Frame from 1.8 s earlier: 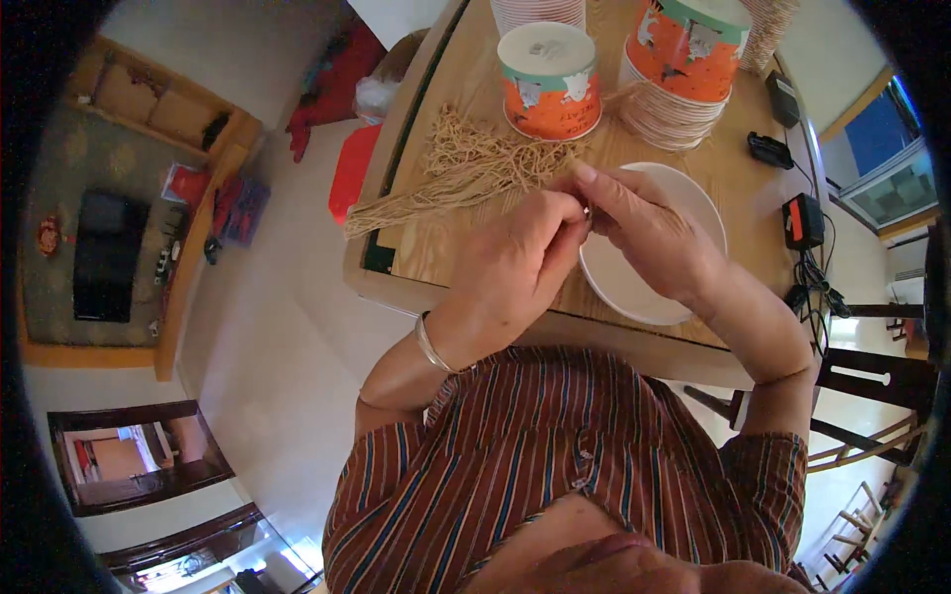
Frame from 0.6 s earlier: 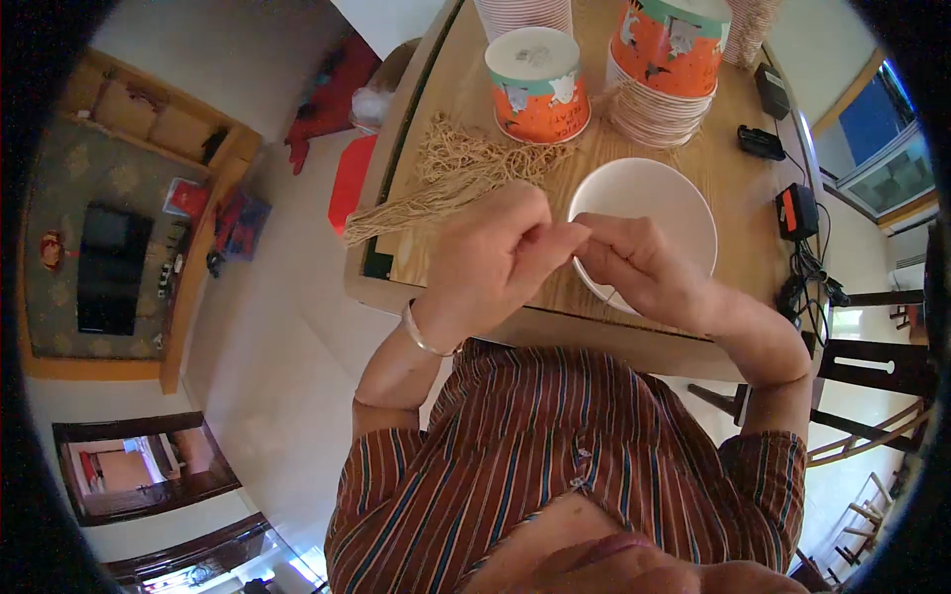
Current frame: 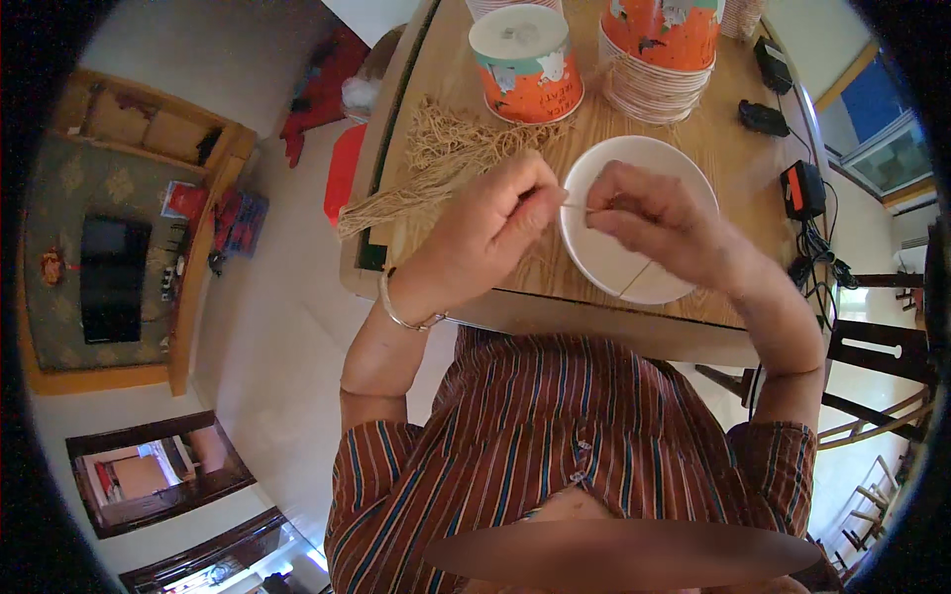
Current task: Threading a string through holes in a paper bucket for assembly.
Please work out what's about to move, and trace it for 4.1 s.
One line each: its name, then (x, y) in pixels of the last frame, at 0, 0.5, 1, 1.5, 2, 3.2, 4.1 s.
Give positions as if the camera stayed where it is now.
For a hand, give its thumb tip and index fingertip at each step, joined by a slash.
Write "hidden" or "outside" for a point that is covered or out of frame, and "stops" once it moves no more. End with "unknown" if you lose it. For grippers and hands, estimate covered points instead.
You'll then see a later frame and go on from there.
tan paper string: (585, 209) (585, 213) (645, 185) (649, 188) (648, 187) stops
left hand: (555, 201)/(545, 205) (562, 207)/(555, 207) (574, 211)/(568, 206) (574, 222)/(573, 216) (568, 215)/(572, 205) (541, 246)/(541, 212) (543, 249)/(544, 226)
right hand: (595, 225)/(591, 220) (728, 157)/(731, 132) (593, 229)/(600, 207) (608, 223)/(607, 225) (604, 223)/(611, 202) (588, 237)/(591, 234) (579, 240)/(579, 235)

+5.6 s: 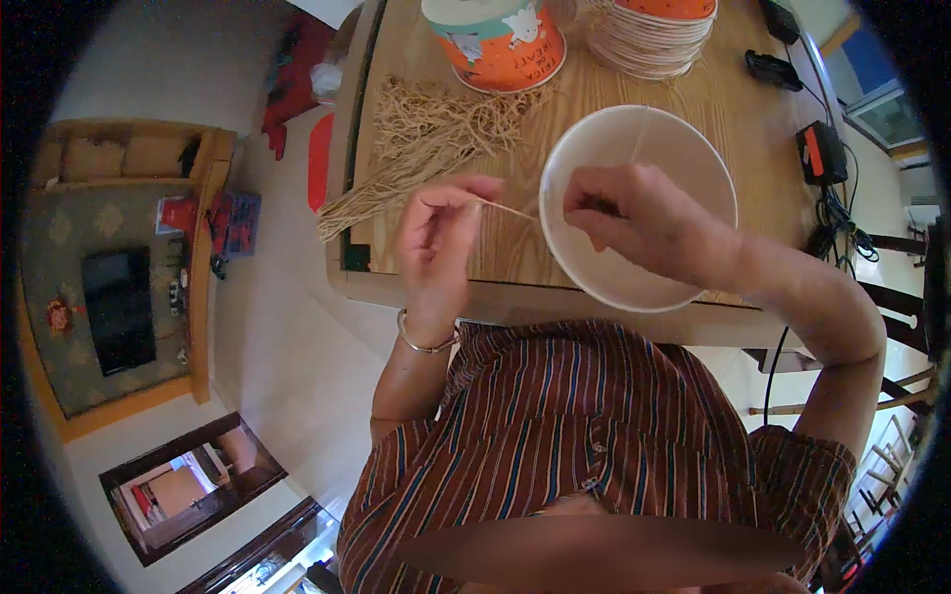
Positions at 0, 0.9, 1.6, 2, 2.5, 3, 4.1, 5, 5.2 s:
tan paper string: (529, 218) (586, 184) (580, 164) (580, 164) (579, 169) (574, 179) (568, 199) (571, 192) (572, 193)
left hand: (475, 205)/(473, 197) (586, 172)/(591, 159) (568, 240)/(575, 224) (566, 252)/(587, 236) (567, 235)/(564, 226) (556, 215)/(550, 204) (560, 217)/(556, 210) stops
right hand: (579, 216)/(581, 212) (603, 241)/(572, 199) (577, 198)/(599, 226) (575, 203)/(605, 231) (576, 215)/(584, 230) (578, 225)/(577, 218) (585, 218)/(590, 204) (587, 212)/(587, 199) (587, 216)/(586, 209)

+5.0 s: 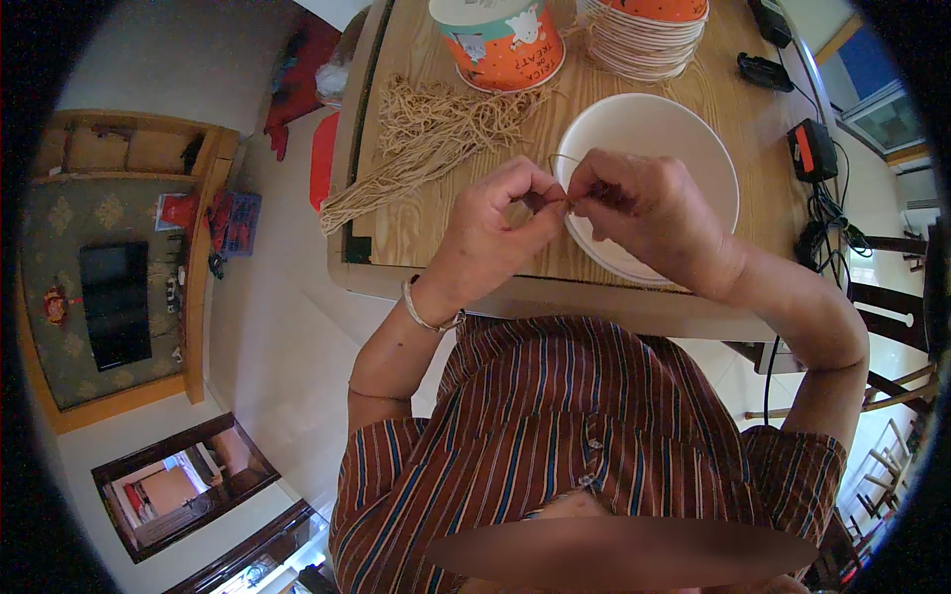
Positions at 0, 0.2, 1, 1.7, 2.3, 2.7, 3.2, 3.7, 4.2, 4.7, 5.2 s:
tan paper string: (568, 184) (569, 185) (573, 188) (570, 198) stops
right hand: (583, 203)/(583, 190) (583, 207)/(582, 200) (586, 207)/(585, 206) (585, 212)/(592, 198) (583, 210)/(588, 200) (582, 215)/(585, 220) (581, 209)/(588, 221) (585, 222)/(590, 223) (595, 228)/(590, 232) (590, 222)/(594, 210) (587, 223)/(592, 209)

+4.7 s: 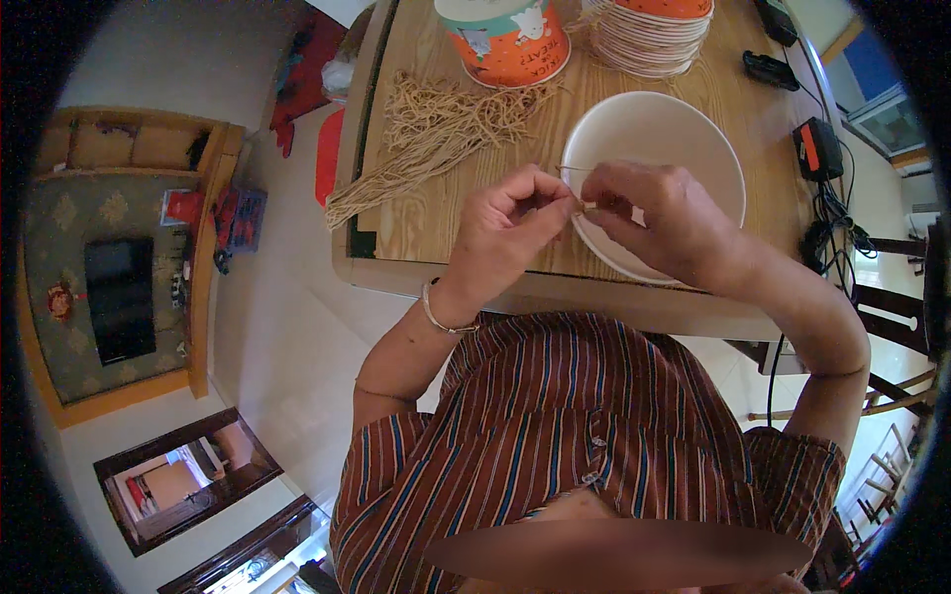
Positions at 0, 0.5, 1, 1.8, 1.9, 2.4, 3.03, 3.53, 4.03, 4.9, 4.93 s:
right hand: (596, 218)/(600, 205) (593, 219)/(598, 205) (602, 217)/(600, 213) (606, 229)/(609, 222) (606, 227)/(609, 217) (603, 226)/(609, 207) (601, 210)/(601, 211) (598, 219)/(603, 204) (598, 203)/(604, 208) (603, 209)/(608, 224) (602, 210)/(608, 223)

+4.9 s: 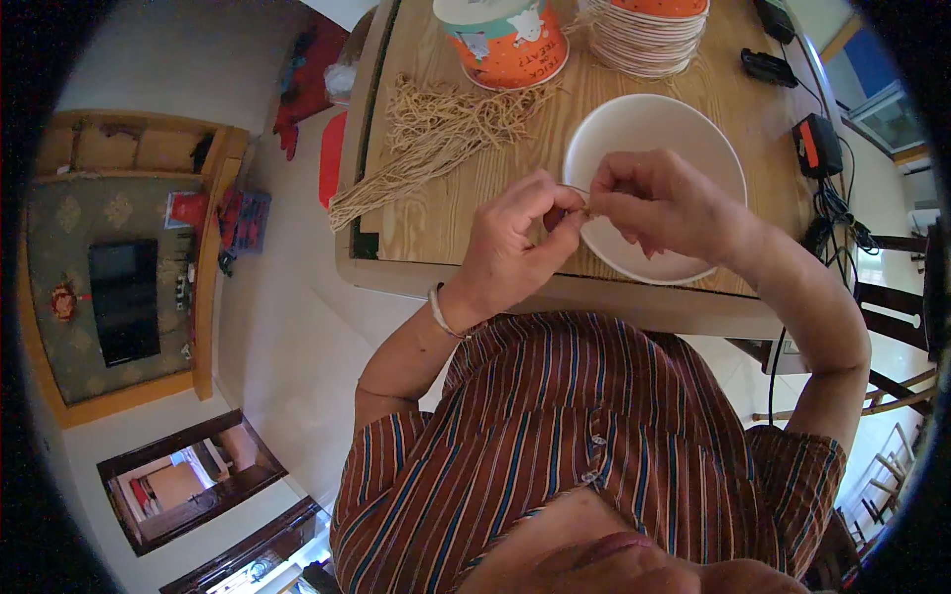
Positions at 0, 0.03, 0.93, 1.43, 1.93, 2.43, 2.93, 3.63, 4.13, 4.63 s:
tan paper string: (585, 202) (585, 204) (585, 207) (593, 213) (594, 216) (592, 218) (592, 213) (601, 215) (596, 213) (592, 216)
right hand: (599, 208)/(605, 222) (598, 208)/(605, 221) (599, 229)/(610, 204) (606, 215)/(610, 223) (605, 217)/(609, 233) (617, 243)/(620, 224) (601, 227)/(605, 205) (607, 194)/(615, 214) (607, 227)/(605, 215) (614, 238)/(615, 234)

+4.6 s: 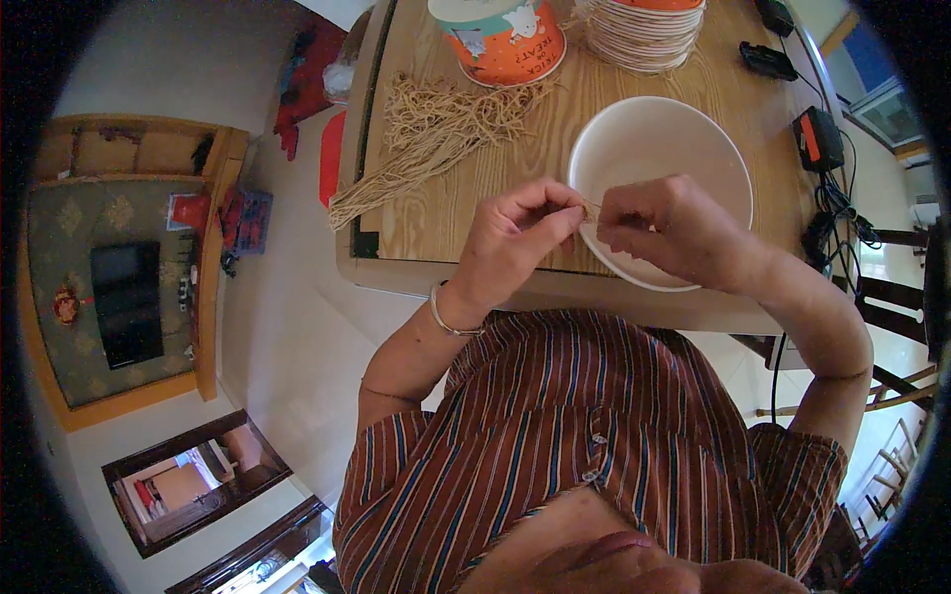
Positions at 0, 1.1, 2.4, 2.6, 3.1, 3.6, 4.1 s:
left hand: (576, 215)/(583, 213) (579, 224)/(583, 216) (586, 231)/(584, 221) (587, 232)/(585, 222) (584, 234)/(583, 226) (579, 221)/(584, 218) (577, 216)/(584, 213)
right hand: (614, 234)/(615, 230) (602, 209)/(610, 223) (618, 227)/(618, 220) (616, 226)/(615, 224) (619, 234)/(615, 227) stops

